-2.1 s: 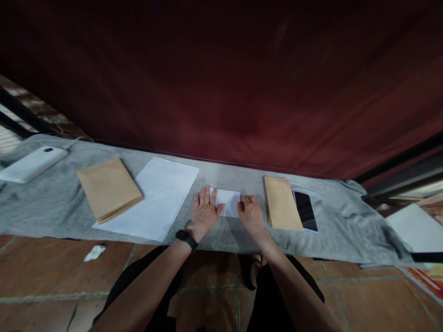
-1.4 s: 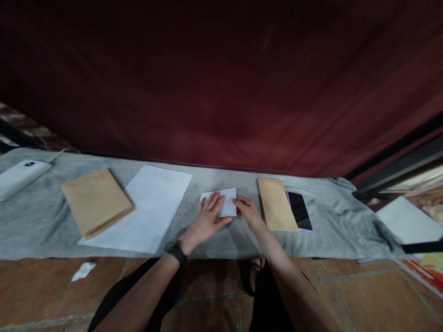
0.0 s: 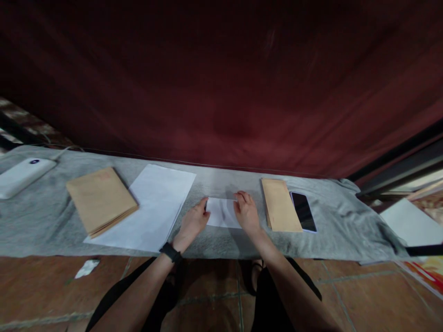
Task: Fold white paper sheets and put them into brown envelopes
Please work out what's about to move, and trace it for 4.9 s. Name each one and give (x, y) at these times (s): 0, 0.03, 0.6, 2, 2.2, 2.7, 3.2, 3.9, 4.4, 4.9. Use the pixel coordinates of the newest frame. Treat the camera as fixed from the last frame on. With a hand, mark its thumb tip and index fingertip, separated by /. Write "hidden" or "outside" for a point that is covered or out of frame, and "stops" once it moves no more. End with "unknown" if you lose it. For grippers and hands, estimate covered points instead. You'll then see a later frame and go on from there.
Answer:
left hand: (206, 212)/(208, 200) (206, 212)/(208, 200) (226, 216)/(223, 202) (224, 218)/(212, 200) (224, 218)/(212, 200) (222, 217)/(211, 201) (223, 217)/(212, 201) (222, 219)/(213, 203) stops
right hand: (236, 204)/(231, 196) (234, 205)/(229, 196) (221, 220)/(217, 206) (240, 217)/(242, 203) (240, 216)/(242, 201) (228, 222)/(229, 207) (230, 220)/(235, 204) (235, 219)/(239, 206) (242, 216)/(245, 212) (245, 212)/(244, 209)

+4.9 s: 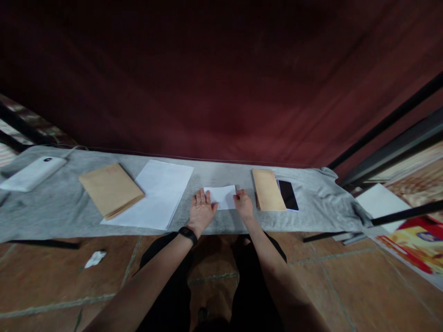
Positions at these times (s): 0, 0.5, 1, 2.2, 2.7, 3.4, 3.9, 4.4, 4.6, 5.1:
left hand: (216, 204)/(208, 192) (219, 203)/(216, 190) (221, 203)/(219, 191) (213, 201)/(208, 189) (213, 201)/(207, 189) (212, 201)/(208, 189) (213, 201)/(207, 188) (214, 201)/(207, 188) (214, 201)/(207, 188) (215, 202)/(215, 190)
right hand: (237, 196)/(236, 195) (237, 196)/(237, 194) (230, 193)/(229, 189) (226, 200)/(230, 189) (229, 201)/(234, 190) (219, 203)/(221, 191) (225, 201)/(229, 189) (231, 200)/(233, 190) stops

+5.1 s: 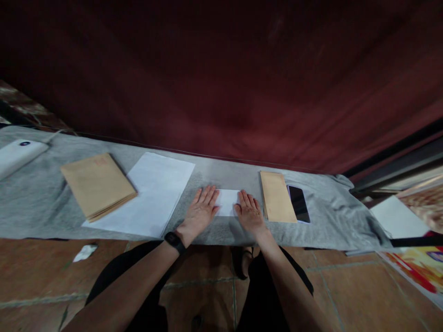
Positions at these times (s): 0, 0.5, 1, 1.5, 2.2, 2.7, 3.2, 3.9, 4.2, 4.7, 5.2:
left hand: (218, 207)/(218, 193) (221, 211)/(222, 198) (221, 211)/(223, 197) (222, 211)/(223, 198) (222, 211)/(224, 197) (222, 211)/(224, 198) (222, 211)/(224, 198) (224, 213)/(224, 198) (225, 215)/(223, 198) (225, 214)/(224, 198) (217, 209)/(219, 195)
right hand: (237, 206)/(240, 193) (237, 206)/(240, 194) (226, 210)/(225, 197) (233, 206)/(235, 193) (243, 201)/(239, 198) (241, 202)/(239, 197) (242, 202)/(240, 197) (241, 202)/(240, 194) (240, 203)/(239, 195) (237, 201)/(235, 192) (221, 207)/(223, 195)

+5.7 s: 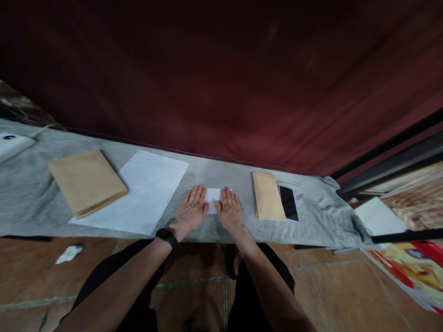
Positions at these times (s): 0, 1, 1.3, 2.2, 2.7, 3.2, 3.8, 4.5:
left hand: (206, 205)/(205, 190) (217, 210)/(215, 194) (215, 208)/(211, 192) (210, 205)/(210, 192) (210, 206)/(209, 193) (202, 215)/(200, 200) (202, 224)/(202, 207) (202, 225)/(203, 207)
right hand: (216, 203)/(223, 191) (222, 203)/(229, 191) (223, 203)/(229, 191) (216, 204)/(220, 192) (217, 203)/(222, 191) (227, 206)/(231, 195) stops

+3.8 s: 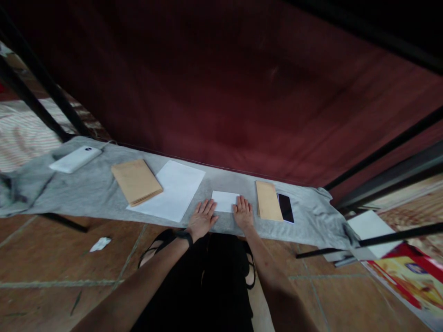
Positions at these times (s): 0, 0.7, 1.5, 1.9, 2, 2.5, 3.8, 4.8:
left hand: (217, 217)/(217, 205) (217, 218)/(217, 205) (220, 218)/(221, 204) (229, 217)/(231, 203) (228, 217)/(230, 203) (222, 212)/(224, 202) (222, 206)/(220, 194) (201, 215)/(205, 208)
right hand: (235, 207)/(238, 198) (236, 207)/(239, 198) (236, 207)/(239, 198) (236, 207)/(240, 199) (236, 207)/(240, 199) (223, 205)/(225, 197) (239, 202)/(242, 194) (227, 209)/(230, 199)

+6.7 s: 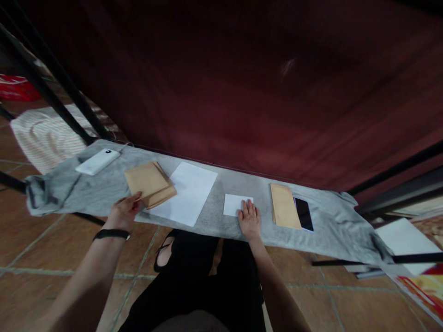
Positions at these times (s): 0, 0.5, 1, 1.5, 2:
brown envelope: (181, 186) (197, 188) (201, 195) stops

